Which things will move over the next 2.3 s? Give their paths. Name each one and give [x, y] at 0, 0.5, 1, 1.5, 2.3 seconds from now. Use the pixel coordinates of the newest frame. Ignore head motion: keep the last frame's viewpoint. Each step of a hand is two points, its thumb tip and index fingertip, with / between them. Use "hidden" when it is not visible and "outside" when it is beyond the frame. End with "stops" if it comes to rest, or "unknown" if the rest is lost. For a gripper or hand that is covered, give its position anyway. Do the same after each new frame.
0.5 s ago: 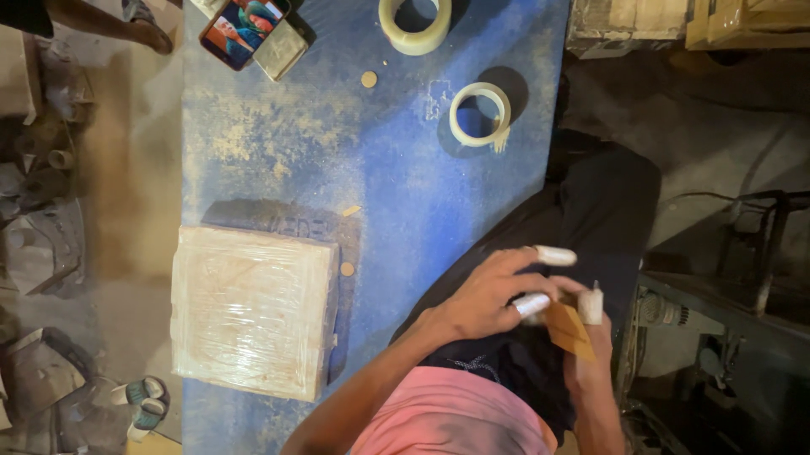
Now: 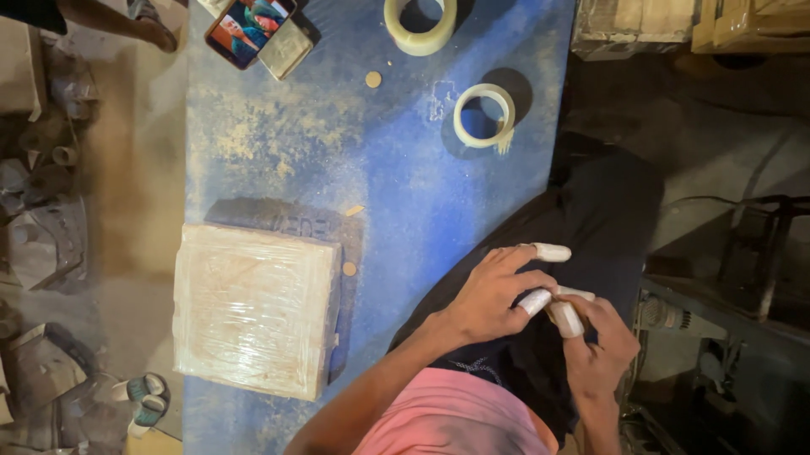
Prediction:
small orange-brown card: [592, 323] [610, 309] [564, 306] [537, 300] [535, 309]
left hand: [539, 302]/[552, 287] [499, 278]/[507, 268] [550, 309]/[561, 294] [521, 303]/[542, 265] [511, 304]/[535, 282]
right hand: [563, 311]/[566, 293] [641, 308]/[640, 294] [583, 317]/[587, 298] [542, 319]/[540, 283] [544, 330]/[539, 301]

